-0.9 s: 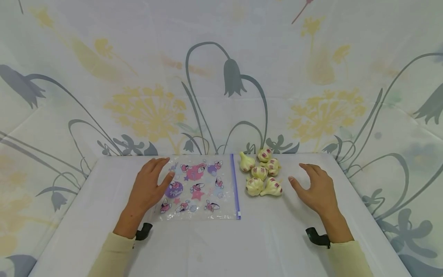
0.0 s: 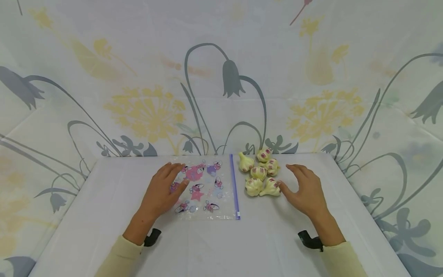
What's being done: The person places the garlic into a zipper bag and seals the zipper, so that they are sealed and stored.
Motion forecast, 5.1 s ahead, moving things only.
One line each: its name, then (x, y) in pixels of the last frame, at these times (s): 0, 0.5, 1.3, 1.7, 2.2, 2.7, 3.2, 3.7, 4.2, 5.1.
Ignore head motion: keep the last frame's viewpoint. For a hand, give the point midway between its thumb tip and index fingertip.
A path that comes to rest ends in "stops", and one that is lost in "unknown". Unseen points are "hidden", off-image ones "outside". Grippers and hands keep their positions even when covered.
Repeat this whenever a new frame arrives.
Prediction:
left hand: (188, 174) (197, 178) (209, 187) (214, 192) (218, 201) (220, 204) (217, 204) (216, 205) stops
right hand: (285, 174) (278, 176) (270, 180) (265, 184) (257, 188) (248, 195) (244, 203) (241, 206) (240, 200) (238, 197)

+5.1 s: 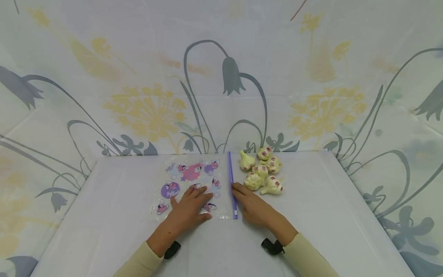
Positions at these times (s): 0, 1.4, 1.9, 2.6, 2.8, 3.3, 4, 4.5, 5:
left hand: (214, 204) (229, 210) (233, 208) (230, 203) (229, 203) (228, 202) (227, 206) stops
right hand: (239, 195) (239, 196) (239, 196) (238, 195) (238, 195) (238, 195) (238, 197) (251, 194) (273, 183)

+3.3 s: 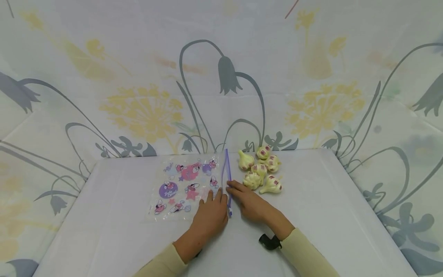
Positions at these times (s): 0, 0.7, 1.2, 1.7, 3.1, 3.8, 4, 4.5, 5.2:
purple-streaked garlic bulb: (273, 184) (273, 184) (273, 184) (273, 184) (269, 188) (271, 188) (270, 186) (262, 182) (247, 177)
right hand: (237, 194) (237, 197) (249, 193) (272, 182) (269, 186) (269, 187) (269, 187) (261, 183) (246, 178)

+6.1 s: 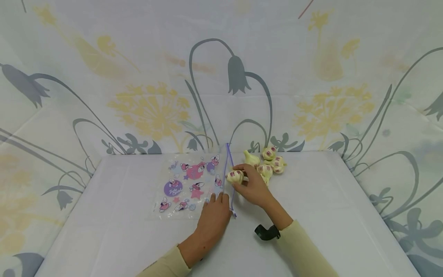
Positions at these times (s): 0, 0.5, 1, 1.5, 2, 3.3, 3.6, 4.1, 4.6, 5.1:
purple-streaked garlic bulb: (235, 177) (231, 178) (230, 176) (228, 172) (220, 167) (213, 166) stops
pale garlic bulb: (264, 180) (264, 180) (264, 180) (264, 180) (264, 180) (264, 180) (264, 180) (260, 181) (255, 182) (252, 185)
right hand: (235, 176) (233, 176) (233, 174) (231, 169) (227, 168) (227, 167) (229, 170) (241, 174) (250, 178) (252, 183)

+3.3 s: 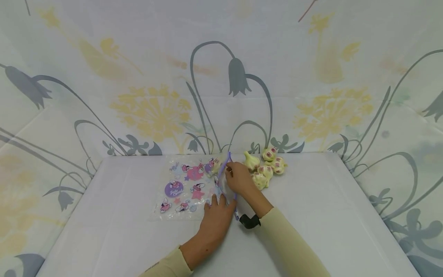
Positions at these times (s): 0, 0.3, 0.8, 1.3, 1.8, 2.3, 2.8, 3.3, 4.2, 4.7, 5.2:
pale garlic bulb: (260, 181) (260, 181) (258, 181) (256, 182) (252, 186) (250, 187) (249, 186) (246, 183) (230, 177) (228, 175) (225, 175)
right hand: (228, 168) (230, 170) (242, 175) (251, 179) (252, 183) (252, 184) (250, 184) (247, 182) (234, 175) (233, 171) (232, 172)

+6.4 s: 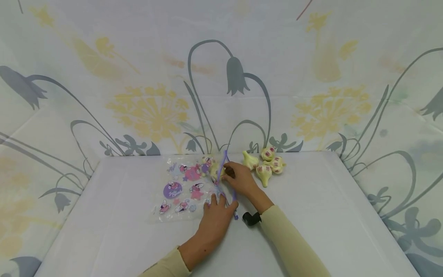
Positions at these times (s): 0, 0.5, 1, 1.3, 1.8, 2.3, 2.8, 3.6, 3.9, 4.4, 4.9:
right hand: (224, 171) (222, 173) (225, 173) (231, 173) (249, 171) (263, 166) (264, 169) (261, 174) stops

